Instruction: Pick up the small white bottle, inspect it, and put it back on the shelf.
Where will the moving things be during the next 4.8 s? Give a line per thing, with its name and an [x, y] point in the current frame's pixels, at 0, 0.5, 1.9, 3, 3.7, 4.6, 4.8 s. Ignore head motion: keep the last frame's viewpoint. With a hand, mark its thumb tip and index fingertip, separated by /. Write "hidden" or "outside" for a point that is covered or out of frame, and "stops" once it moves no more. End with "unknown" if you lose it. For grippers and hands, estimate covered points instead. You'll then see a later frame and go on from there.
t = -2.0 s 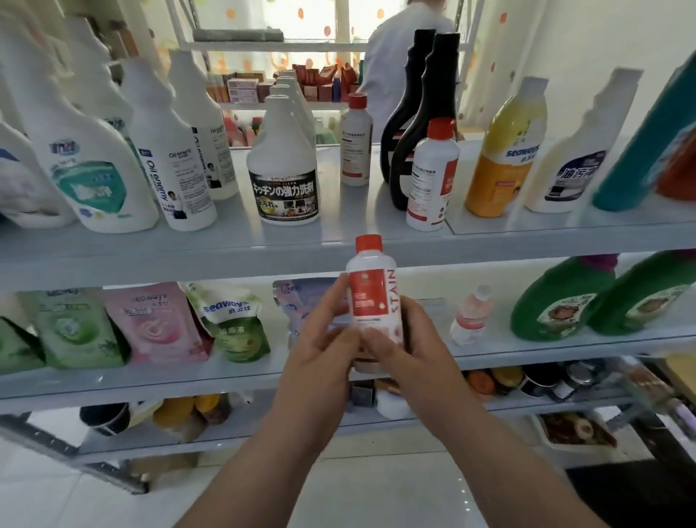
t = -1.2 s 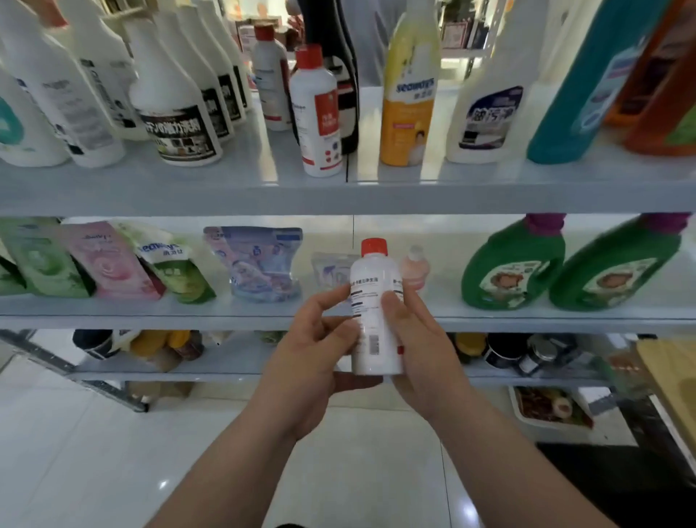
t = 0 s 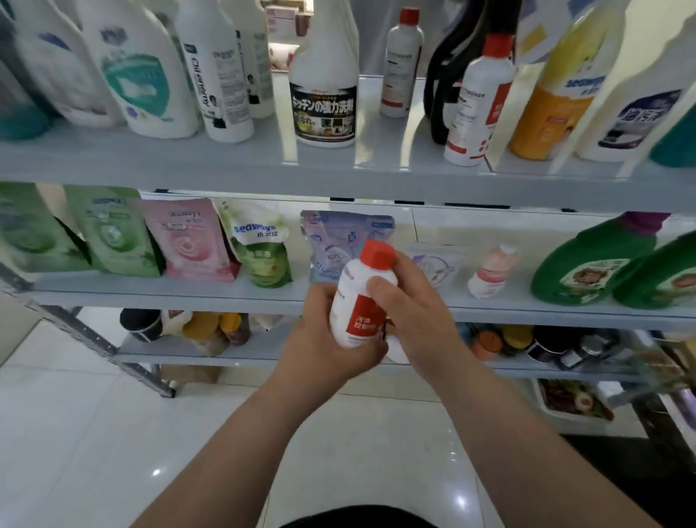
small white bottle with red cap: [362, 296] [311, 318] [526, 105] [484, 114] [401, 102] [394, 85] [394, 85]
small white bottle with red cap: [401, 64] [401, 64] [401, 64] [385, 92] [308, 105] [305, 109] [298, 150]
small white bottle with red cap: [480, 101] [480, 101] [480, 101] [480, 101] [391, 81] [399, 52] [399, 52]
left hand: [389, 342]/[351, 299] [325, 363]/[301, 313] [426, 84]/[404, 37] [396, 110]/[364, 71] [321, 121]/[290, 82] [308, 125]/[292, 106] [272, 152]/[301, 148]
right hand: [365, 282]/[361, 252] [325, 252]/[340, 284] [504, 116]/[543, 65] [465, 118]/[492, 82] [375, 130]/[407, 85] [375, 151]/[394, 143] [351, 177]/[341, 151]

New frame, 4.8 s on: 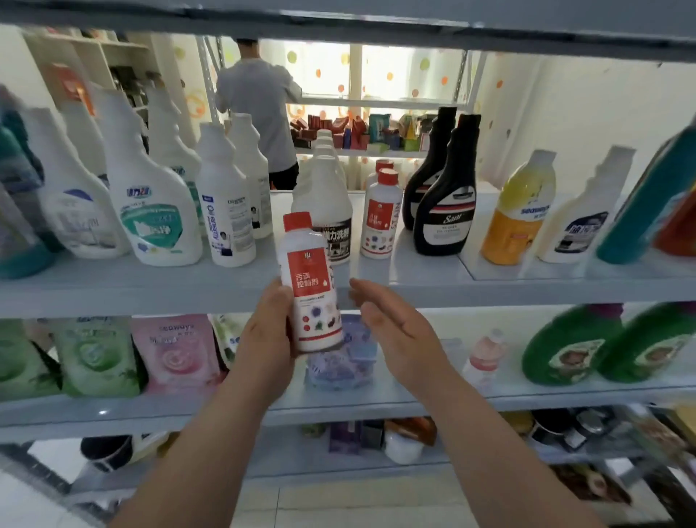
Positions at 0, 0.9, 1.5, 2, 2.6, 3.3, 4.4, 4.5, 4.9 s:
small white bottle with red cap: [309, 283] [470, 407] [563, 427] [536, 445] [450, 445] [353, 471] [368, 322] [385, 306] [413, 235]
left hand: [285, 287]/[311, 281] [435, 417]/[437, 392] [512, 443]/[515, 402] [509, 447]/[518, 453] [468, 457]/[413, 430] [351, 498]/[327, 452] [337, 323]/[361, 311] [350, 309]/[366, 305] [357, 289]/[343, 274]
right hand: [360, 305]/[348, 283] [457, 419]/[456, 379] [570, 398]/[561, 364] [523, 411]/[487, 411] [437, 424]/[428, 404] [368, 412]/[382, 434] [366, 360]/[384, 293] [374, 342]/[395, 285] [389, 262]/[418, 222]

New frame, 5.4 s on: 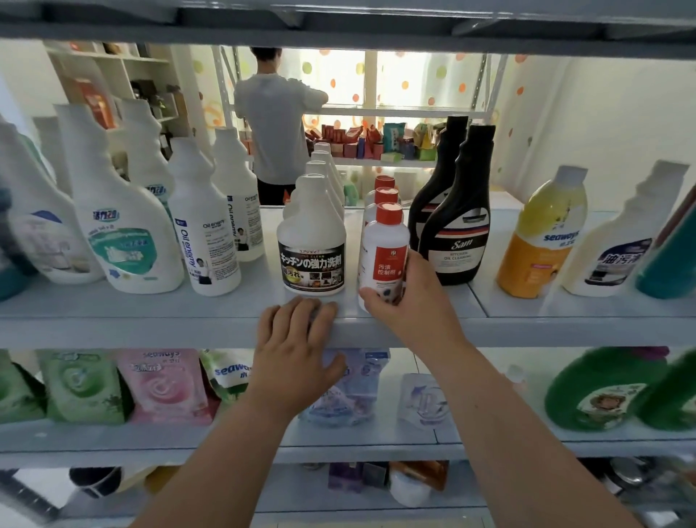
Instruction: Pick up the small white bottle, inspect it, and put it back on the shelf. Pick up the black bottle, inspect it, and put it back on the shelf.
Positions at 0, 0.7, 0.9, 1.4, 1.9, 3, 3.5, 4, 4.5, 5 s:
small white bottle with red cap: [384, 259] [381, 244] stops
black Sam kitchen cleaner bottle: [459, 209] [459, 209] [459, 209] [459, 209] [457, 211] [490, 388] [492, 507] outside [626, 509] outside
left hand: [336, 353]/[323, 308] [337, 368]/[323, 314] [337, 372]/[324, 316] [372, 366]/[355, 326] [477, 261]/[423, 223] [452, 397]/[459, 397] [438, 486]/[458, 504] outside/[537, 490] outside outside
right hand: [360, 291]/[388, 254] [361, 273]/[396, 268] [364, 275]/[399, 270] [484, 319]/[474, 317] [503, 335]/[512, 316] [510, 394]/[496, 385] [491, 495]/[473, 445] outside/[592, 507] [610, 460]/[604, 448] [610, 465]/[569, 453]

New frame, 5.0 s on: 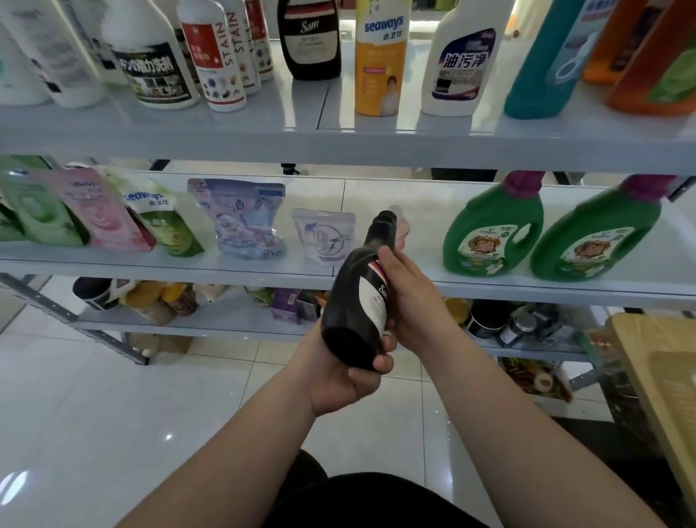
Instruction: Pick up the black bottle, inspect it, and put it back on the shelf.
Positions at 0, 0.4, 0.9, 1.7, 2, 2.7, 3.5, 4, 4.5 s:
black Sam kitchen cleaner bottle: [362, 294] [313, 265] [234, 256] [160, 231] [219, 166] [341, 23] [351, 32] [282, 12] [294, 2]
black Sam kitchen cleaner bottle: [309, 25] [309, 25] [309, 25] [309, 25] [309, 25] outside [275, 33] [233, 45] [231, 52]
left hand: [366, 304]/[397, 325] [324, 318]/[315, 283] [222, 298]/[217, 263] [126, 232]/[139, 242] [164, 168]/[215, 190] [329, 6]/outside [280, 52]/[248, 9] [225, 85]/[196, 44] [219, 90]/[196, 48]
right hand: [377, 249]/[368, 251] [301, 278]/[324, 221] [244, 204]/[265, 217] [153, 210]/[162, 197] [200, 174]/[220, 142] [326, 47]/outside [334, 56]/[368, 0] [278, 53]/outside [292, 35]/outside

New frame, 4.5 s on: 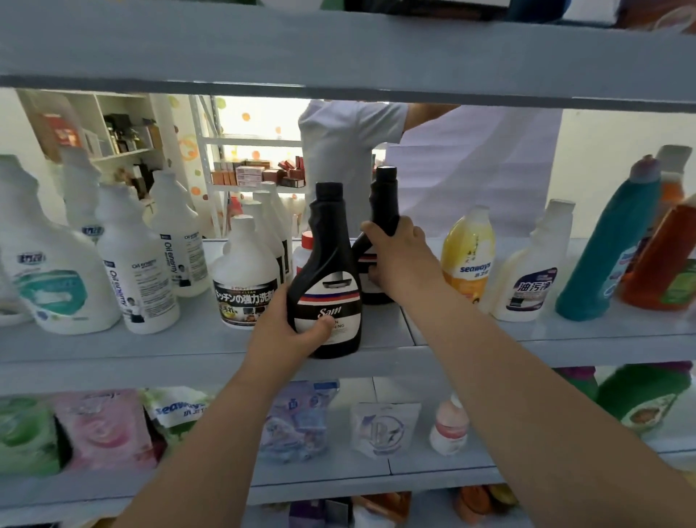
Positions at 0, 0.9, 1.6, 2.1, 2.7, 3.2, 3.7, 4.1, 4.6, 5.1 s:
black Sam kitchen cleaner bottle: [325, 278] [328, 276] [373, 490] [444, 525] outside outside outside outside outside outside
left hand: [328, 319]/[315, 289] [334, 319]/[317, 293] outside/[355, 504] outside outside outside outside outside outside outside
right hand: [380, 264]/[368, 224] [374, 348]/[372, 332] [400, 498]/[387, 479] [463, 504]/[434, 491] outside/[535, 513] outside/[507, 503] outside/[435, 512] outside/[375, 506] outside [328, 491]/outside

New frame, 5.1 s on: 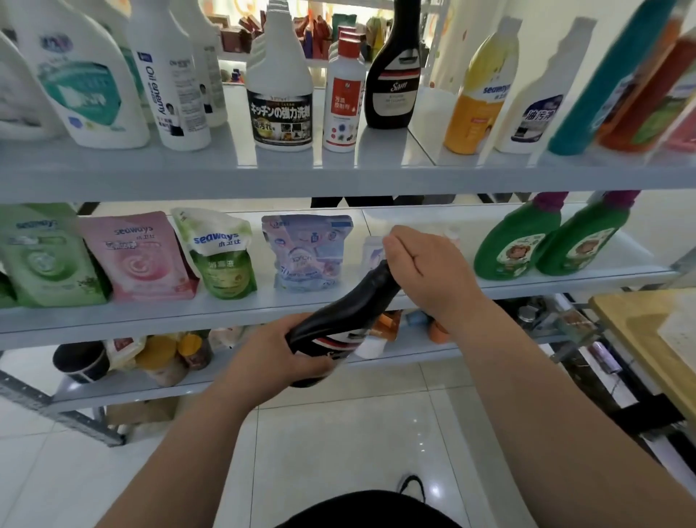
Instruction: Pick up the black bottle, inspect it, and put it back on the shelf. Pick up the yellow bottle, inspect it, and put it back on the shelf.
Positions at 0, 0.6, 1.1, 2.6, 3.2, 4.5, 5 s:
black Sam kitchen cleaner bottle: [346, 319] [420, 141] [428, 74] [403, 72] stops
yellow Seaways bottle: [483, 87] [483, 87] [483, 87] [483, 87] [474, 93] [486, 306] [534, 302]
left hand: [332, 364]/[328, 325] [379, 187]/[389, 161] [395, 180]/[377, 169] [470, 167]/[451, 121] [491, 126]/[461, 101] [457, 291]/[470, 295] [506, 279]/[500, 292]
right hand: [388, 237]/[397, 263] [402, 155]/[417, 142] [411, 94]/[440, 71] [519, 162]/[516, 164] [515, 186]/[516, 169] [508, 288]/[491, 260] [555, 270]/[550, 240]

